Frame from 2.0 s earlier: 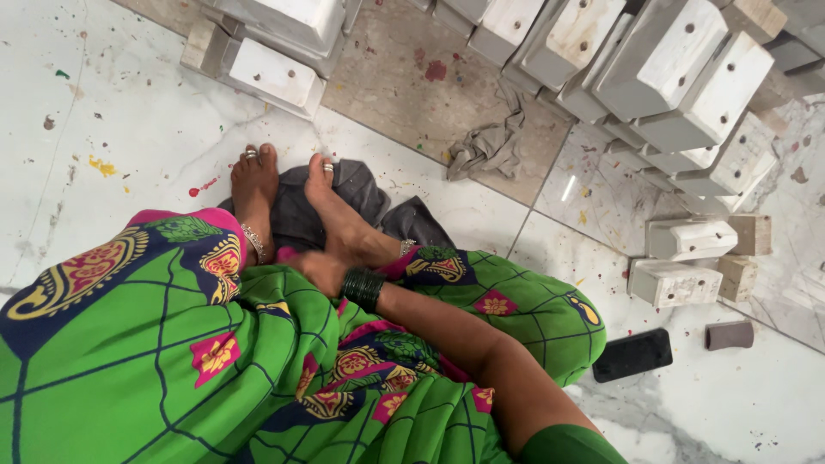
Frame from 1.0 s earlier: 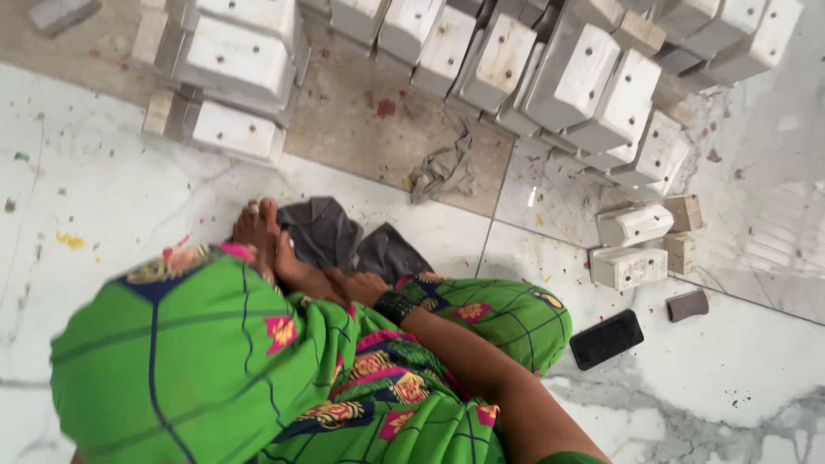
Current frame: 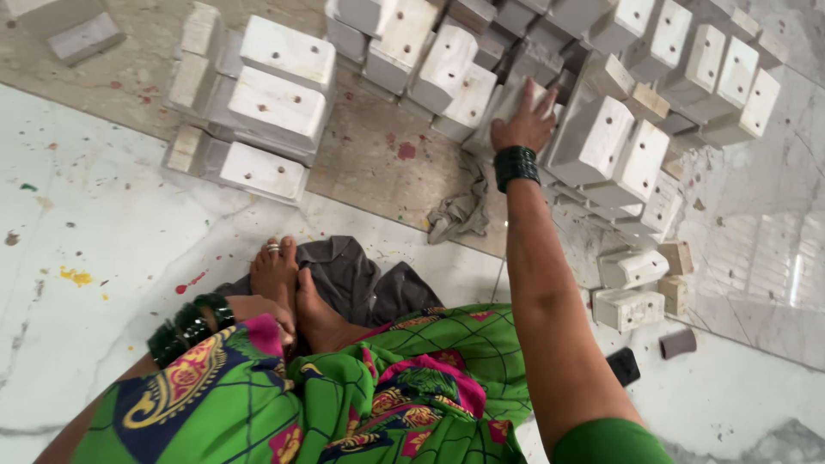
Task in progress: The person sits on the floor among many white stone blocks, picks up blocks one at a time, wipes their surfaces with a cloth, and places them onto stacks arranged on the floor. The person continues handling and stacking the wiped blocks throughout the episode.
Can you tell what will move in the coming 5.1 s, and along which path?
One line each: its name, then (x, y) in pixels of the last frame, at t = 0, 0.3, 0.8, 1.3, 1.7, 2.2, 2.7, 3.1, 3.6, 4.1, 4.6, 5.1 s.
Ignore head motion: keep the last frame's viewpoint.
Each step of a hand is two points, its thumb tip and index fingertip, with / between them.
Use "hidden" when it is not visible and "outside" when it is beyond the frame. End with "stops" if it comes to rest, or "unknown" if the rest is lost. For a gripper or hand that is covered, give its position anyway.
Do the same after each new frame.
off-white wiping cloth: (460, 214) (460, 214) (460, 214) (460, 214) (460, 214) (460, 214) (460, 214) (433, 208) (367, 202) (370, 242) stops
white stone block with yellow veins: (522, 97) (494, 140) (322, 256) (329, 222) (349, 216) (357, 221) (349, 231) (354, 227) (343, 232) (334, 226) (344, 226) (299, 224)
left hand: (291, 250)/(286, 236) (302, 292)/(314, 276) (282, 245)/(269, 204) (319, 254)/(285, 183) (345, 249)/(330, 186) (356, 249)/(358, 196) (353, 253)/(352, 196) (360, 255)/(363, 198) (356, 254)/(346, 181) (336, 254)/(306, 172) (346, 259)/(323, 179) (254, 217)/(215, 173)
right hand: (495, 121)/(532, 72) (490, 169)/(551, 123) (375, 312)/(375, 262) (365, 249)/(370, 198) (368, 236)/(380, 184) (375, 236)/(383, 182) (400, 234)/(424, 170) (427, 203)/(430, 179) (357, 199)/(354, 170) (393, 261)/(387, 247) (373, 257)/(380, 200) (355, 246)/(368, 199)

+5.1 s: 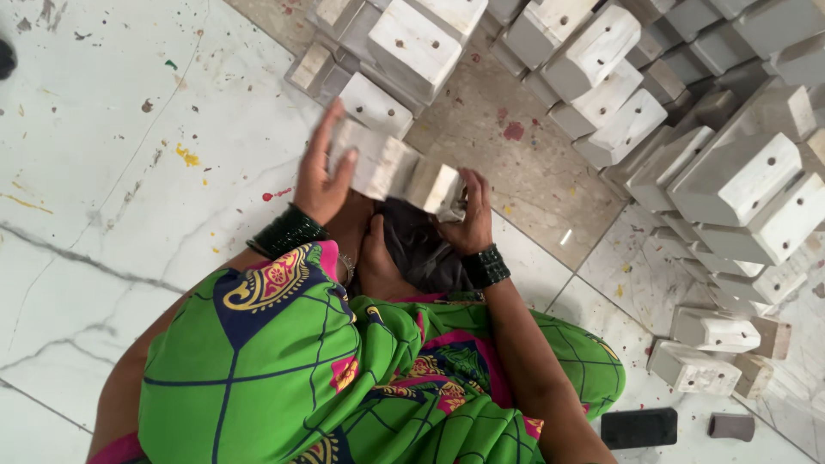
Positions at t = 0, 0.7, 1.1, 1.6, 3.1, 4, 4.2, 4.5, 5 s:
off-white wiping cloth: (455, 204) (374, 120) (439, 191) (382, 220) (370, 213) (370, 212) (366, 210) (361, 215) (355, 219)
white stone block with yellow veins: (393, 170) (351, 85) stops
white stone block with two holes: (624, 126) (624, 126) (624, 126) (624, 126) (591, 160) (593, 270) (604, 293) stops
left hand: (354, 150)/(334, 97) (342, 172)/(356, 142) (372, 209)/(374, 161) (360, 233)/(371, 227) (345, 227)/(350, 221) (346, 222)/(353, 216) (341, 224)/(350, 216) (338, 236)/(345, 233) (330, 241)/(337, 237)
right hand: (431, 210)/(461, 168) (374, 135)/(384, 78) (428, 183)/(431, 160) (402, 214)/(426, 169) (560, 165)/(604, 126) (566, 267)/(573, 259) (555, 207)/(568, 182) (583, 116)/(620, 68) (591, 105)/(624, 61)

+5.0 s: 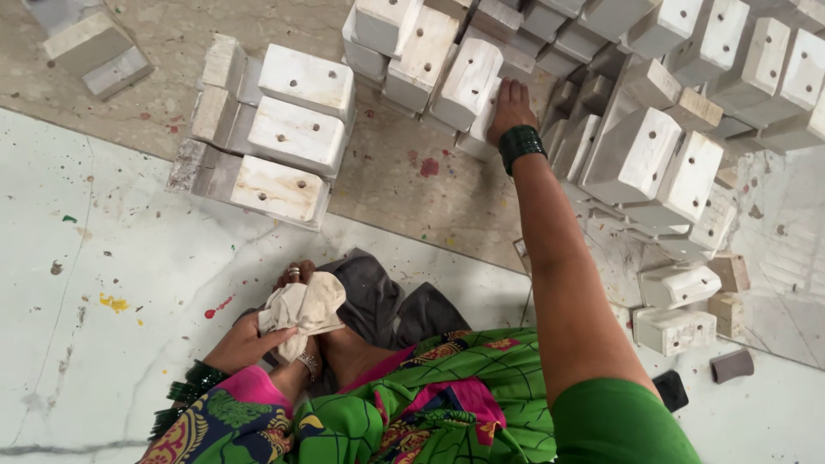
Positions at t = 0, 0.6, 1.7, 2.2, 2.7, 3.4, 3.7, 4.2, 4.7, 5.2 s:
off-white wiping cloth: (303, 308) (312, 301) (314, 330) (318, 313) (326, 321) (309, 285) (350, 225) (351, 290) (392, 260) (418, 260)
white stone block with two holes: (492, 110) (462, 209) (351, 293) (348, 263) (349, 259) (368, 264) (358, 271) (368, 279) (352, 285) (353, 280)
left hand: (290, 332)/(298, 323) (304, 324)/(308, 317) (309, 307)/(310, 275) (303, 280)/(309, 273) (310, 276)/(315, 269) (314, 302)/(328, 292) (319, 286)/(323, 291) (325, 290)/(326, 270) (323, 281)/(311, 262) (321, 279)/(308, 283)
right hand: (494, 117)/(507, 70) (444, 236)/(467, 196) (395, 324)/(370, 306) (351, 329)/(350, 302) (340, 334)/(332, 309) (337, 303)/(319, 278) (368, 245)/(361, 215) (364, 289)/(361, 265) (395, 264)/(395, 230) (368, 288)/(355, 263)

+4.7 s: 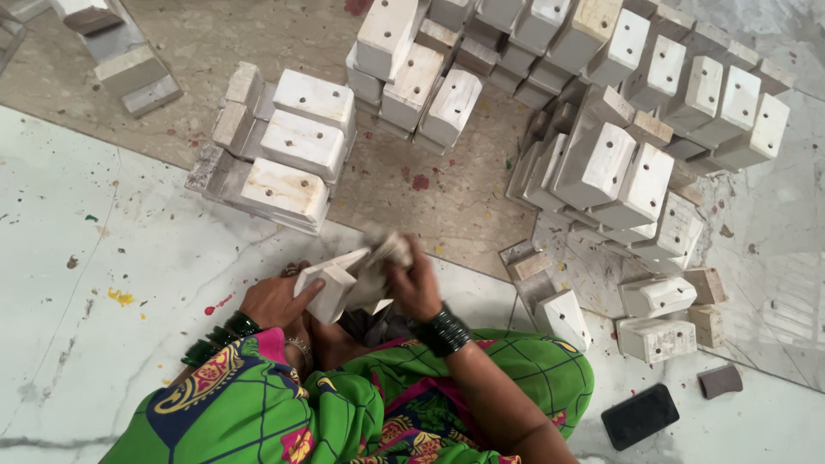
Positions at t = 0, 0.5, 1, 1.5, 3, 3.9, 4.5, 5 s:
off-white wiping cloth: (384, 262) (409, 267) (392, 252) (379, 241) (388, 245) (396, 245) (374, 117) (323, 67)
white stone block with two holes: (346, 282) (347, 278) (340, 276) (339, 279) (334, 267) (333, 279) (308, 96) (282, 82)
left hand: (319, 284)/(309, 269) (317, 282)/(305, 290) (308, 275)/(301, 292) (311, 280)/(297, 294) (303, 276)/(314, 286) (301, 287)/(309, 289) (301, 286)/(314, 271) (305, 305)/(317, 298)
right hand: (386, 265)/(387, 235) (361, 293)/(350, 269) (401, 277)/(386, 252) (383, 246)/(380, 231) (396, 259)/(398, 229) (382, 294)/(363, 247) (358, 145)/(360, 93) (324, 97)/(308, 50)

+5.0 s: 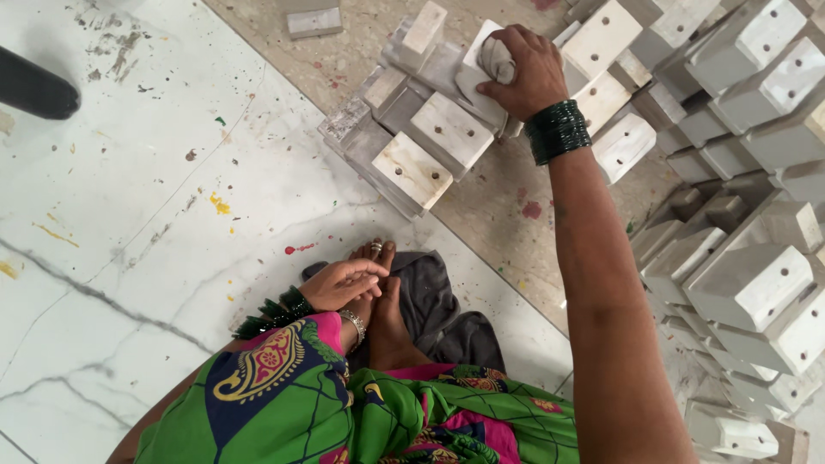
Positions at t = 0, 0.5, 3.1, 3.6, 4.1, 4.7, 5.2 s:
off-white wiping cloth: (496, 59) (385, 303) (423, 325) (386, 324) (384, 322) (397, 305) (397, 305)
white stone block with two holes: (454, 62) (477, 68) stops
white stone block with tan inner face: (786, 338) (786, 338) (786, 338) (773, 303) (763, 310) (787, 359) (534, 263)
left hand: (372, 281)/(384, 276) (375, 297)/(393, 265) (436, 323)/(444, 311) (382, 319)/(394, 325) (378, 312)/(391, 319) (397, 267)/(401, 285) (453, 270)/(461, 228)
right hand: (481, 89)/(491, 36) (386, 308)/(384, 276) outside (730, 282)/(788, 287) (738, 338)/(779, 347) (692, 362)/(699, 326) (537, 289)/(596, 266)

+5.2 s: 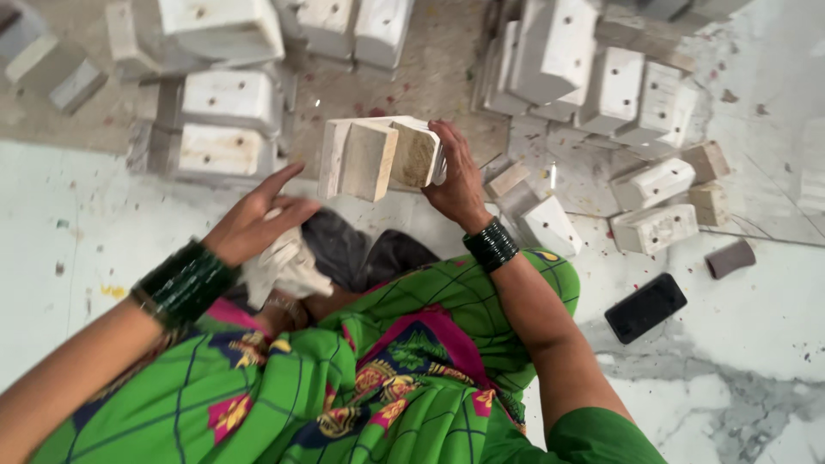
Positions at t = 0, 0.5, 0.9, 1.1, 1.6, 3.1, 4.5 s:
off-white wiping cloth: (286, 268) (321, 259) (334, 239) (343, 241) (358, 174) (331, 209) hidden
white stone block with tan inner face: (383, 157) (360, 171) (340, 156) (349, 167) (332, 195) (327, 207) (339, 201)
left hand: (306, 208)/(302, 170) (329, 181)/(321, 218) (315, 171)/(316, 203) (321, 175)/(316, 213) (316, 192)/(319, 219) (322, 209)/(312, 222) (312, 206)/(305, 224)
right hand: (416, 178)/(435, 124) (410, 179)/(414, 128) (369, 232)/(358, 213) (360, 244)/(350, 219) (373, 230)/(360, 205) (353, 273)/(341, 249) (379, 220)/(376, 170)

